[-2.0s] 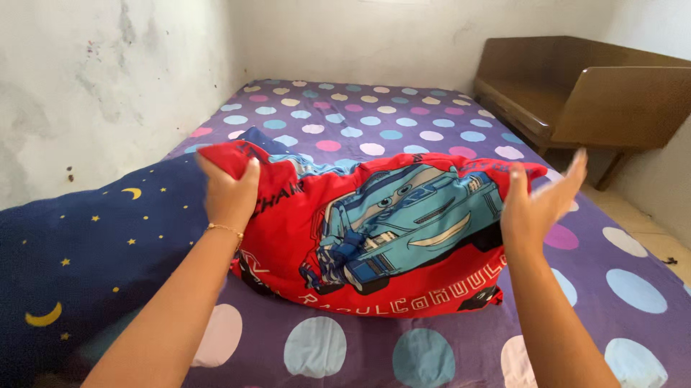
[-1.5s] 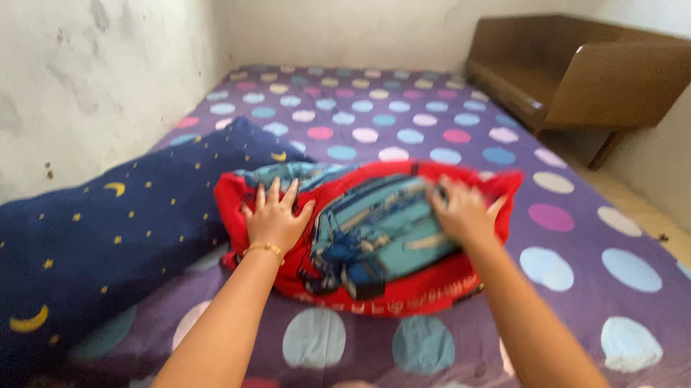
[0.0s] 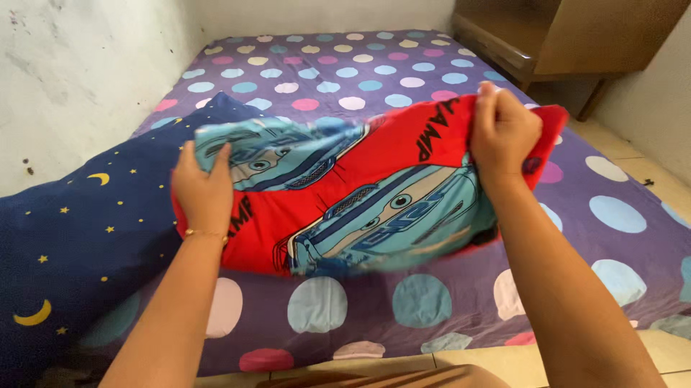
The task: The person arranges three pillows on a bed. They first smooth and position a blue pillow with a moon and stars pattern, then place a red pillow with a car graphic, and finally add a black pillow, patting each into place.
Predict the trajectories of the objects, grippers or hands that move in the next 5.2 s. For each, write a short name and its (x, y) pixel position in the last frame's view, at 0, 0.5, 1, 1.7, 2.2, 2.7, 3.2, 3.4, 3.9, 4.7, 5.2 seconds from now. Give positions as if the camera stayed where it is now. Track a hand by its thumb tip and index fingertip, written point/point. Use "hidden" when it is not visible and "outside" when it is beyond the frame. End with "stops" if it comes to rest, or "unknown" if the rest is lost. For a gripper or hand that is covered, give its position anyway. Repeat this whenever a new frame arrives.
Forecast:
red pillow with car graphic: (356, 194) (361, 219) (357, 226) (353, 225) (354, 230) (350, 226) (353, 231) (355, 228) (355, 228) (368, 153) (353, 174)
left hand: (231, 151)/(216, 153) (210, 201)/(204, 200) (305, 219)/(283, 191) (302, 222)/(279, 196) (302, 223)/(279, 197) (302, 154)/(274, 126) (296, 190)/(280, 175) (299, 199)/(282, 179) (268, 203)/(229, 202) (242, 158)/(228, 140) (188, 154)/(196, 151)
right hand: (484, 92)/(489, 123) (459, 166)/(462, 174) (368, 181)/(384, 163) (334, 139)/(345, 117) (389, 163)/(404, 145) (402, 199)/(414, 174) (388, 182)/(402, 163) (324, 191)/(333, 167) (424, 159)/(437, 141) (488, 134)/(491, 131) (540, 128)/(513, 127)

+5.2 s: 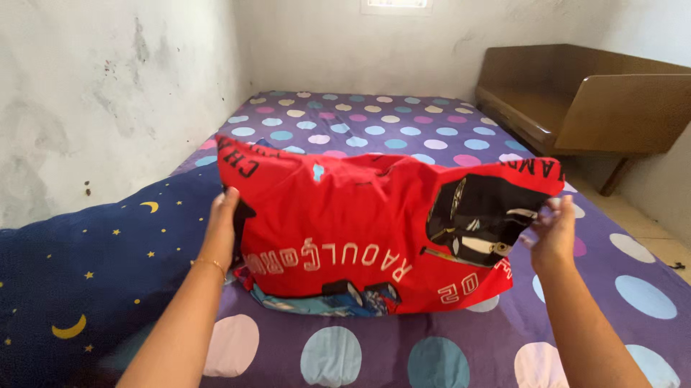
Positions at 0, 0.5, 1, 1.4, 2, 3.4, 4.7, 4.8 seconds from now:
red pillow with car graphic: (380, 228) (367, 243) (362, 253) (363, 253) (361, 235) (374, 234) (373, 239) (374, 242)
left hand: (231, 195)/(237, 193) (264, 210)/(277, 214) (295, 218)/(303, 225) (285, 214)/(291, 221) (296, 220)/(314, 221) (261, 203)/(229, 189) (316, 233)/(296, 185) (293, 240)/(282, 187)
right hand: (570, 202)/(542, 198) (482, 214)/(461, 217) (461, 222)/(441, 225) (463, 213)/(442, 216) (438, 232)/(421, 234) (503, 201)/(531, 194) (403, 223)/(407, 189) (440, 233)/(438, 180)

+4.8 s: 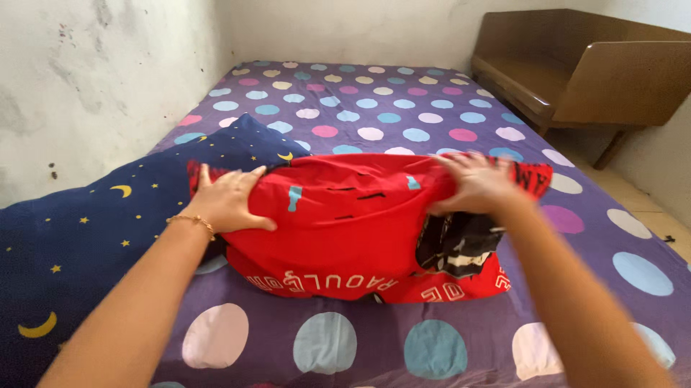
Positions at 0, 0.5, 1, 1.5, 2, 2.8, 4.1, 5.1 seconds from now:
red pillow with car graphic: (365, 226) (370, 158) (369, 240) (371, 253) (379, 251) (366, 267) (377, 258) (117, 165)
left hand: (277, 226)/(264, 169) (260, 148)/(263, 129) (279, 193)/(266, 168) (315, 219)/(304, 197) (255, 206)/(250, 209) (292, 257)/(277, 227) (280, 231)/(267, 232) outside
right hand: (433, 216)/(432, 160) (503, 157)/(506, 130) (457, 209)/(463, 190) (336, 225)/(344, 196) (290, 324)/(270, 294) (467, 205)/(496, 195) (485, 238)/(488, 248) (255, 92)/(254, 83)

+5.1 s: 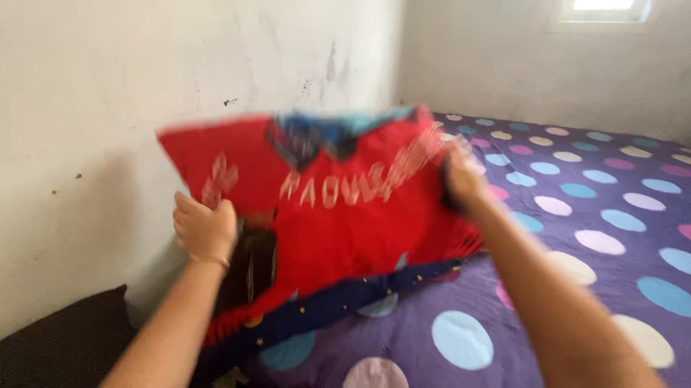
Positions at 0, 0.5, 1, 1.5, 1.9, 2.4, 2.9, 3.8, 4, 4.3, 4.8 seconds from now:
red pillow with car graphic: (329, 210) (307, 230) (317, 256) stops
black pillow: (70, 350) (70, 350) (70, 350) outside outside outside (510, 314) outside outside outside (563, 378)
left hand: (233, 197)/(196, 183) (287, 247)/(265, 217) (170, 313)/(145, 290) outside outside outside (290, 293)/(294, 259) (413, 346)/(363, 319) (449, 292)/(415, 258) (564, 328)/(553, 297) (400, 293)/(388, 285)
right hand: (448, 153)/(446, 143) (369, 237)/(381, 210) (329, 316)/(336, 288) outside outside outside/(323, 364) outside (480, 348)/(491, 306) outside (627, 322)/(645, 295) (630, 336)/(650, 313)

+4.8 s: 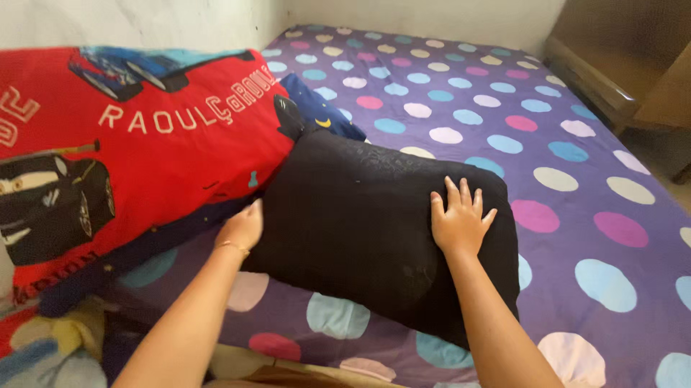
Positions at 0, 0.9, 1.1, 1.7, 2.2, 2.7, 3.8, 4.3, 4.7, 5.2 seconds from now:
black pillow: (378, 232) (373, 236) (402, 224) (375, 221) (393, 222) (386, 234) (411, 192) (402, 202) (403, 210) (392, 208)
left hand: (265, 199)/(257, 196) (297, 219)/(270, 196) (284, 217)/(254, 209) (341, 205)/(320, 178) (337, 203)/(315, 177) (320, 188)/(295, 171) (277, 81)/(267, 84) (269, 82)/(241, 64) (340, 100)/(319, 108) (318, 115)/(304, 130)
right hand: (434, 198)/(450, 180) (438, 206)/(451, 186) (485, 202)/(488, 191) (380, 186)/(384, 162) (356, 192)/(365, 170) (466, 188)/(490, 181) (635, 113)/(622, 118) (471, 121)/(482, 125) (470, 133)/(480, 132) (377, 136)/(398, 131)

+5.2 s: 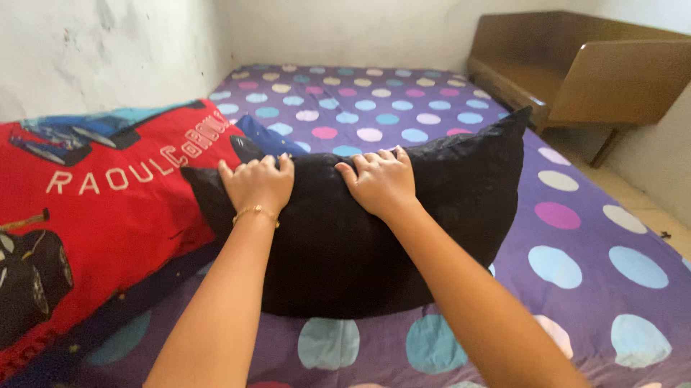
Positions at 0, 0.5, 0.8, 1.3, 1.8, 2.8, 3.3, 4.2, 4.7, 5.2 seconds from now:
left hand: (283, 153)/(270, 167) (285, 155)/(273, 167) (283, 155)/(273, 168) (277, 158)/(265, 168) (248, 163)/(232, 178) (238, 180)/(228, 195) (242, 169)/(229, 178) (320, 163)/(304, 175) stops
right hand: (339, 165)/(356, 159) (425, 138)/(442, 141) (468, 132)/(481, 135) (367, 153)/(383, 154) (420, 143)/(435, 138) (414, 139)/(436, 136) (468, 140)/(479, 141) (338, 164)/(355, 166) (445, 140)/(458, 144) (349, 162)/(359, 158)

